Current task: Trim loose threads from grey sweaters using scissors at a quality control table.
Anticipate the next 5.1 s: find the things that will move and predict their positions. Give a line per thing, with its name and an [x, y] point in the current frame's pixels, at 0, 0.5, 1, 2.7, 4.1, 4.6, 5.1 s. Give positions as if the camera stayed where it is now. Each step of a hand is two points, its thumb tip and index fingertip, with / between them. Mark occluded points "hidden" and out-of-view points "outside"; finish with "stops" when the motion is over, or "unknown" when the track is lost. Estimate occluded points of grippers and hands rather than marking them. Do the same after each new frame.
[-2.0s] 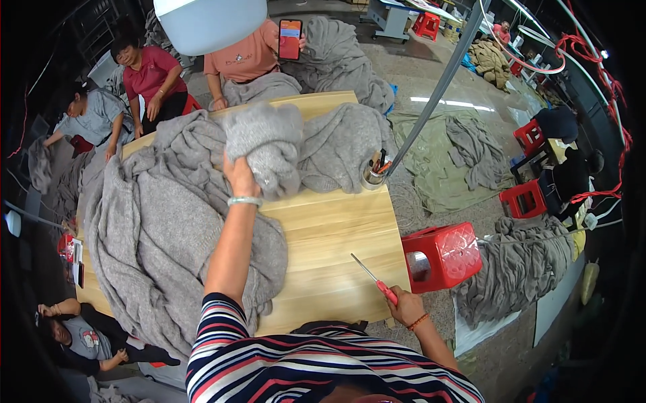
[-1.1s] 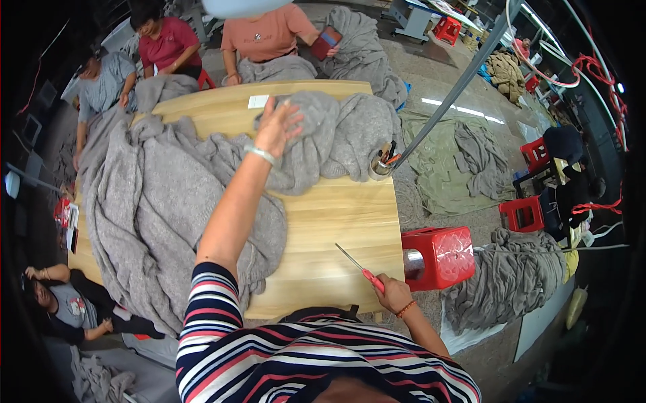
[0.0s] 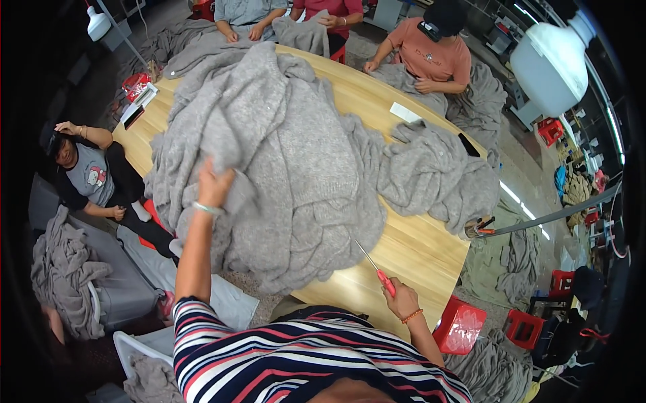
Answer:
red-handled tool with metal shaft: [381, 274] [397, 262] [403, 269] [321, 247] [336, 218] [342, 222] [441, 242]
grey knit sweater: [230, 136] [253, 199] [248, 208] [234, 209] [224, 210] [251, 230] [291, 245]
left hand: [231, 174]/[226, 161] [375, 277]/[380, 257] [316, 238]/[299, 223] [224, 182]/[208, 179] [301, 242]/[295, 242] [346, 283]/[343, 278] [254, 198]/[234, 191]
right hand: [385, 288]/[389, 282] [394, 275]/[395, 267] [405, 285]/[407, 278] [337, 263]/[338, 254] [337, 242]/[348, 243] [345, 254]/[351, 246] [429, 269]/[430, 261]

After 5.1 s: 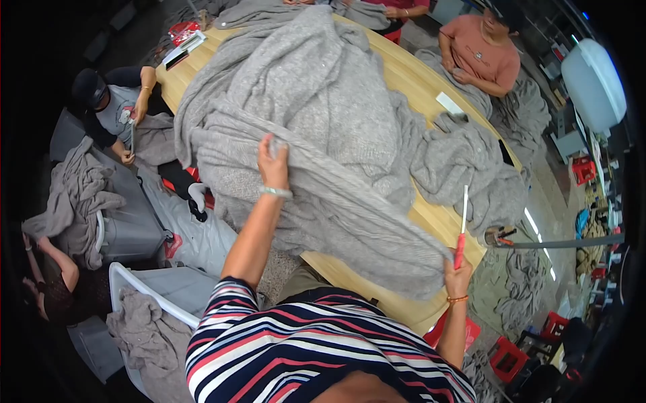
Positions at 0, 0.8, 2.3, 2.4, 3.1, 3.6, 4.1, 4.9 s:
red-handled tool with metal shaft: [462, 236] [421, 270] [409, 281] [411, 280] [409, 289] [399, 287] stops
grey knit sweater: [318, 196] [343, 236] [335, 231] [339, 232] [349, 231] stops
left hand: [290, 145]/[272, 136] [374, 240]/[372, 218] [369, 214]/[370, 212] [376, 216]/[377, 214] [370, 266]/[367, 245] [368, 262]/[362, 250] [360, 258]/[364, 253] [360, 258]/[364, 254]
right hand: [445, 261]/[448, 253] [428, 289]/[435, 280] [417, 299]/[423, 293] [418, 300]/[424, 294] [417, 304]/[422, 299] [410, 304]/[415, 300] stops

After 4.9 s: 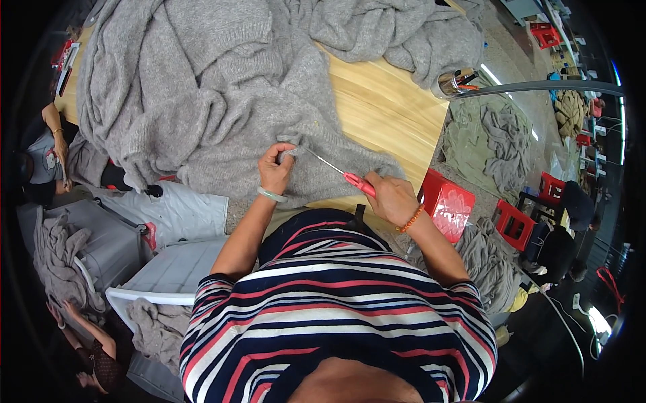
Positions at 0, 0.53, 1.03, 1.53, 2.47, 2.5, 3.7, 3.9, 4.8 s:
red-handled tool with metal shaft: [347, 176] [342, 186] [358, 171] [394, 143] [356, 131] [368, 129] [418, 146] [398, 137] [229, 38]
grey knit sweater: [273, 136] [272, 141] [271, 131] [301, 145] [302, 144] [304, 138] [373, 24] stops
grey knit sweater: [212, 22] [212, 22] [212, 22] [212, 22] [212, 22] [212, 22] [212, 22] [212, 22] [204, 35]
left hand: [290, 157]/[293, 150] [284, 155]/[289, 152] [303, 160]/[310, 146] [340, 149]/[352, 131] [336, 180]/[338, 169] [332, 176]/[334, 165] [301, 101]/[296, 79] [306, 118]/[301, 105] [176, 16]/outside
right hand: [369, 194]/[372, 185] [364, 200]/[370, 192] [376, 191]/[376, 182] [390, 169]/[397, 159] [355, 157]/[350, 143] [364, 154]/[360, 139] [409, 162]/[409, 154] [394, 155]/[395, 146] [234, 61]/[248, 51]

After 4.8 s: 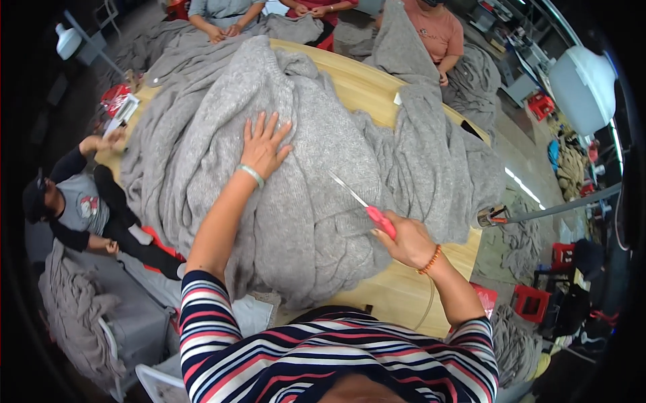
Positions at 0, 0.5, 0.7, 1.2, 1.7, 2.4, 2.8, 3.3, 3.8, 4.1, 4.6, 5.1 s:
red-handled tool with metal shaft: [369, 210] [330, 170] [336, 167] [328, 150] [323, 150] [336, 190] [307, 209] [359, 200] [400, 233] [412, 229] [395, 193] [413, 220]
grey knit sweater: [283, 156] [274, 145] [274, 135] [267, 138] [273, 137] [271, 149] [264, 159] [269, 192] [309, 216] [303, 243] [330, 242] [345, 250]
left hand: [288, 147]/[288, 124] [289, 154]/[293, 133] [284, 125]/[283, 100] [276, 108]/[275, 108] [275, 110]/[278, 108] [259, 149]/[250, 123] [254, 155]/[251, 148] [316, 284]/[322, 278] [269, 211]/[263, 178] [351, 306]/[352, 287] [296, 263]/[291, 238] [350, 238]/[336, 217]
right hand: [378, 233]/[384, 224] [339, 196]/[349, 188] [342, 190]/[352, 182] [337, 177]/[346, 171] [328, 178]/[339, 174] [340, 212]/[350, 204] [320, 229]/[329, 221] [357, 223]/[366, 214] [398, 253]/[404, 245] [408, 249]/[414, 241] [393, 220]/[401, 200] [408, 241]/[417, 226]

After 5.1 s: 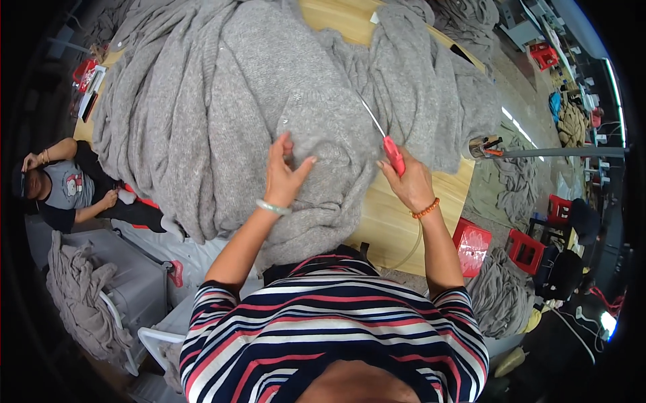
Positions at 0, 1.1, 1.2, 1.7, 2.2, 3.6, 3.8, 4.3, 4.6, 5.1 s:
red-handled tool with metal shaft: [387, 139] [397, 194] [395, 203] [397, 204] [415, 201] [408, 215] [383, 238] [401, 217] [402, 206] [385, 197]
grey knit sweater: [313, 176] [326, 183] [324, 183] [331, 174] [331, 174] [335, 185] [332, 182] [320, 204] [308, 202] [308, 202]
left hand: [314, 161]/[297, 139] [348, 165]/[337, 150] [352, 160]/[344, 150] [356, 153]/[353, 147] [370, 163]/[366, 156] [340, 200]/[343, 180] [340, 186]/[340, 179] [346, 195]/[338, 176] [332, 243]/[331, 197] [331, 219]/[342, 195]
right hand: [381, 164]/[392, 147] [401, 214]/[405, 198] [401, 222]/[406, 207] [403, 224]/[409, 213] [417, 220]/[422, 211] [411, 231]/[417, 224] [397, 253]/[401, 246] [402, 236]/[407, 226] [404, 226]/[409, 216] [390, 216]/[391, 206]

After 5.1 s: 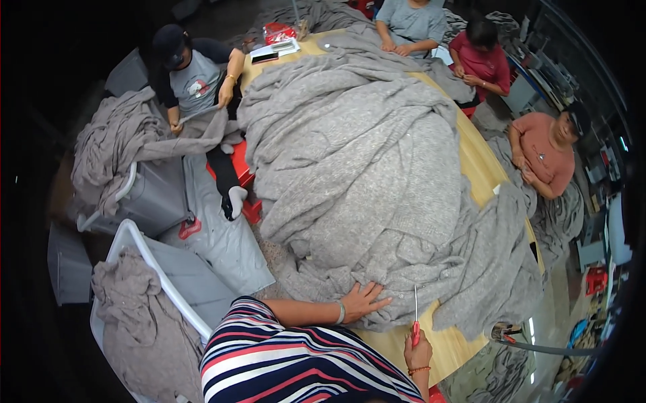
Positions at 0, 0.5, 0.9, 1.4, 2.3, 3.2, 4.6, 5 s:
red-handled tool with metal shaft: [416, 322] [416, 312] [405, 314] [435, 319] [428, 310] hidden hidden hidden
grey knit sweater: [368, 284] [368, 284] [368, 284] [415, 318] [380, 294] [379, 236] [386, 232] [383, 240]
left hand: [366, 308]/[391, 298] [367, 308]/[391, 299] [364, 307]/[388, 298] [389, 344]/[422, 324] [363, 321]/[379, 309] [362, 208]/[367, 195] [367, 209]/[370, 192] [368, 213]/[369, 196]
right hand: [408, 338]/[414, 331] [409, 325]/[415, 318] [400, 327]/[407, 320] [421, 339]/[428, 333] [419, 323]/[424, 321] [421, 306]/[432, 298] stops

